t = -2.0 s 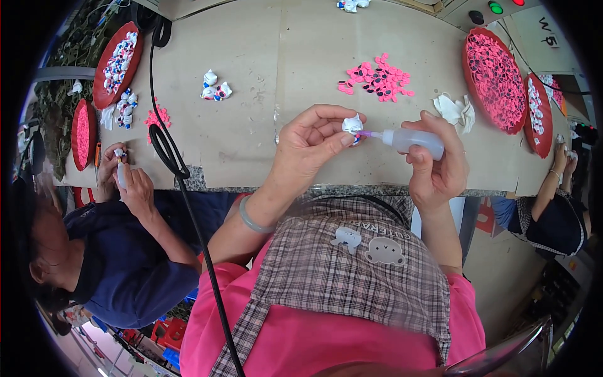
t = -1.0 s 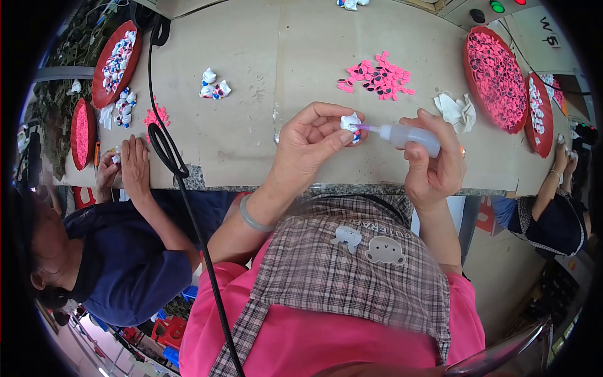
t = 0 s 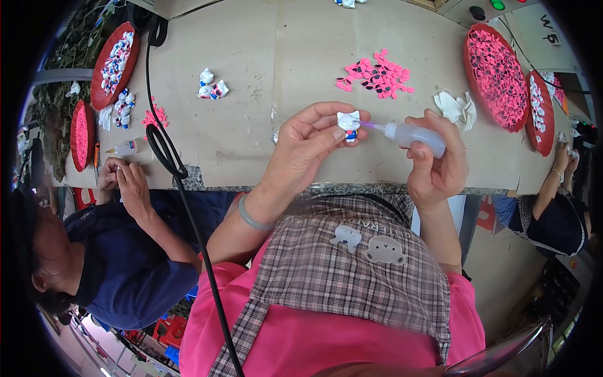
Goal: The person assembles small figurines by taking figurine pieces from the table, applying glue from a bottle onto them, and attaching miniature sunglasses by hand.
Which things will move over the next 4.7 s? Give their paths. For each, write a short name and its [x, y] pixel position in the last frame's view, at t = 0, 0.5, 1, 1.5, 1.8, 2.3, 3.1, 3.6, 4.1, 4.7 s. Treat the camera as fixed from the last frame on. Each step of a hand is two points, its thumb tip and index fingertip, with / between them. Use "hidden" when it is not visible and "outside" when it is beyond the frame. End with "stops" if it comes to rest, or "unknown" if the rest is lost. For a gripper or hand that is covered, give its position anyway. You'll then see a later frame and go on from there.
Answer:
translucent glue bottle with purple nozzle: [415, 137] [411, 137] [411, 133] [435, 108] [419, 100] [399, 93] [410, 100] [400, 122] [396, 126] [392, 140]
white and blue cat figurine: [349, 125] [345, 121] [347, 123] [343, 118] [336, 118] [333, 120] [340, 122] [348, 122] [352, 126] [354, 132]
miniature pink sunglasses: hidden hidden hidden hidden hidden hidden [385, 97] [359, 127] [356, 130] [356, 138]
left hand: [342, 127]/[353, 106] [339, 123]/[349, 102] [340, 124]/[351, 104] [335, 122]/[347, 101] [327, 124]/[337, 103] [327, 123]/[336, 104] [334, 123]/[343, 105] [344, 130]/[349, 108] [349, 135]/[352, 112] [353, 140]/[356, 120]
right hand: [415, 139]/[429, 110] [404, 139]/[424, 112] [417, 134]/[426, 103] [432, 111]/[443, 91] [402, 99]/[411, 87] [388, 93]/[397, 85] [390, 101]/[393, 99] [373, 128]/[372, 124] [368, 130]/[373, 126] [364, 139]/[373, 133]

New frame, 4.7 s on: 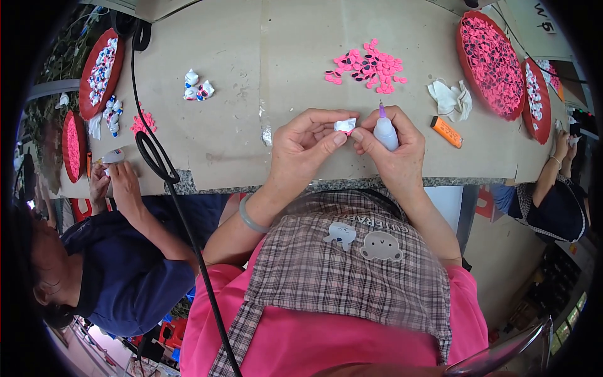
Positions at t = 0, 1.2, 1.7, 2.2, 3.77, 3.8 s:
translucent glue bottle with purple nozzle: [385, 132] [376, 128] [367, 114] [373, 114] [418, 106] [419, 106]
white and blue cat figurine: [345, 126] [337, 123] [251, 99] hidden [183, 123] [183, 123]
white and blue cat figurine: outside outside outside outside [348, 116] [348, 117]
miniature pink sunglasses: [347, 134] [337, 130] hidden hidden [180, 123] [180, 123]
left hand: [344, 134]/[347, 113] [335, 131]/[338, 113] [261, 104]/[259, 90] [197, 81]/[202, 58] [334, 118]/[345, 95] [333, 118]/[344, 95]
right hand: [356, 132]/[366, 126] [342, 130]/[349, 119] [343, 120]/[340, 103] [349, 120]/[344, 110] [412, 106]/[419, 81] [412, 106]/[422, 80]

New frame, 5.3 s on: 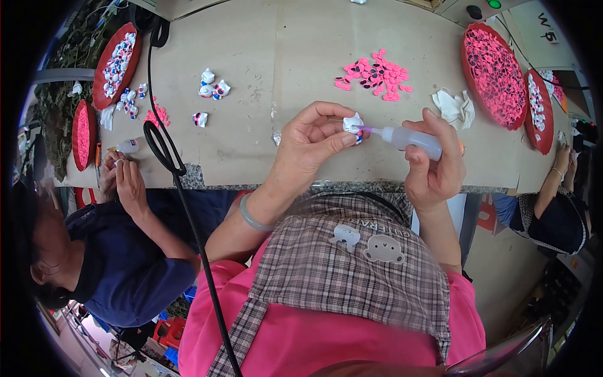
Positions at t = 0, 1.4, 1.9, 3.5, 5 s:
translucent glue bottle with purple nozzle: [412, 140] [416, 136] [410, 138] [412, 135] [450, 109]
crumpled white tissue: [454, 107] [454, 107] [454, 107] [454, 107] [443, 102]
left hand: [353, 137]/[351, 113] [346, 129]/[353, 107] [340, 120]/[347, 100] [343, 123]/[350, 104] [337, 125]/[352, 107]
right hand: [401, 146]/[423, 113] [421, 140]/[435, 105] [414, 141]/[426, 109] [419, 135]/[430, 104] [446, 113]/[451, 103]

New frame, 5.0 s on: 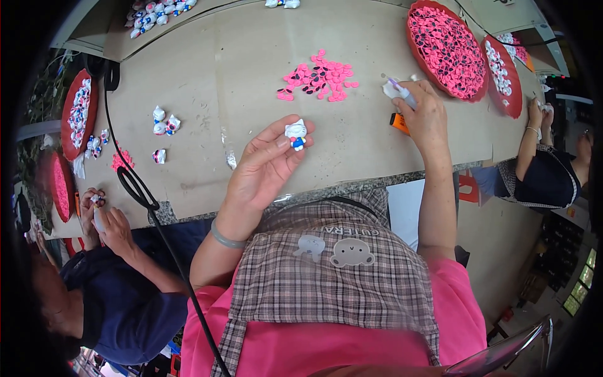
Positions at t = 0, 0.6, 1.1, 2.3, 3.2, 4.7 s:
translucent glue bottle with purple nozzle: [405, 95] [366, 139] [407, 113] [381, 93] [348, 138] [343, 141]
white and blue cat figurine: [296, 134] [316, 140] [315, 138] [303, 138] [312, 140] [308, 148]
miniature pink sunglasses: hidden hidden hidden [347, 97] [316, 145] [309, 154]
crumpled white tissue: [394, 90] [331, 127] [387, 92] [407, 87] stops
left hand: [284, 139]/[297, 116] [305, 142]/[315, 121] [307, 142]/[316, 121] [298, 141]/[305, 121] [311, 149]/[314, 127] [306, 159]/[307, 137]
right hand: [401, 100]/[405, 88] [334, 140]/[344, 132] [382, 108]/[392, 100] [357, 98]/[356, 94] [324, 143]/[334, 143] [316, 153]/[322, 145]

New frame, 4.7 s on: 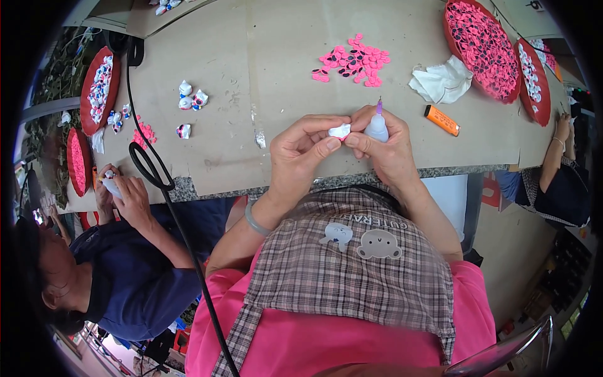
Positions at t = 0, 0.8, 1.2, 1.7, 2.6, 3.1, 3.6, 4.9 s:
translucent glue bottle with purple nozzle: [377, 127] [392, 117] [388, 114] [389, 115] [417, 120] [411, 131] [403, 129] [401, 125]
white and blue cat figurine: [340, 132] [205, 104] [214, 95] stops
white and blue cat figurine: hidden outside outside [309, 4] [335, 125] [335, 121] stops
left hand: [338, 143]/[340, 121] [214, 109]/[209, 97] [285, 13]/outside [310, 10]/outside [333, 133]/[337, 104] [335, 129]/[338, 102] stops
right hand: [348, 137]/[354, 130] [366, 124]/[367, 118] [363, 121]/[364, 117] [365, 123]/[366, 116] [421, 118]/[426, 85] [410, 135]/[426, 98] [395, 134]/[414, 101] [393, 129]/[411, 96]

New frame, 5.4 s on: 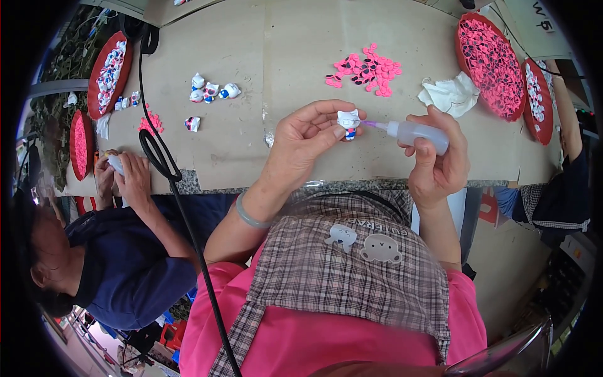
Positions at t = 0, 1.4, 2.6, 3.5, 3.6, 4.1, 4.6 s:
translucent glue bottle with purple nozzle: [417, 135] [414, 135] [386, 97] [398, 115] [392, 120] [385, 128] [380, 134]
white and blue cat figurine: [349, 123] [346, 123] [320, 123] [339, 125] [341, 126] [348, 132] [345, 133]
miniature pink sunglasses: hidden hidden [369, 88] [365, 119] [358, 128] [352, 136] [347, 140]
left hand: [343, 127]/[352, 107] [338, 123]/[351, 103] [313, 125]/[324, 106] [334, 131]/[342, 109] [337, 132]/[344, 110] [344, 140]/[353, 118] [345, 142]/[351, 121]
right hand: [422, 137]/[434, 106] [418, 137]/[428, 106] [378, 96]/[386, 85] [376, 118]/[374, 114] [369, 127]/[369, 124] [360, 134]/[364, 131] [355, 137]/[365, 138]

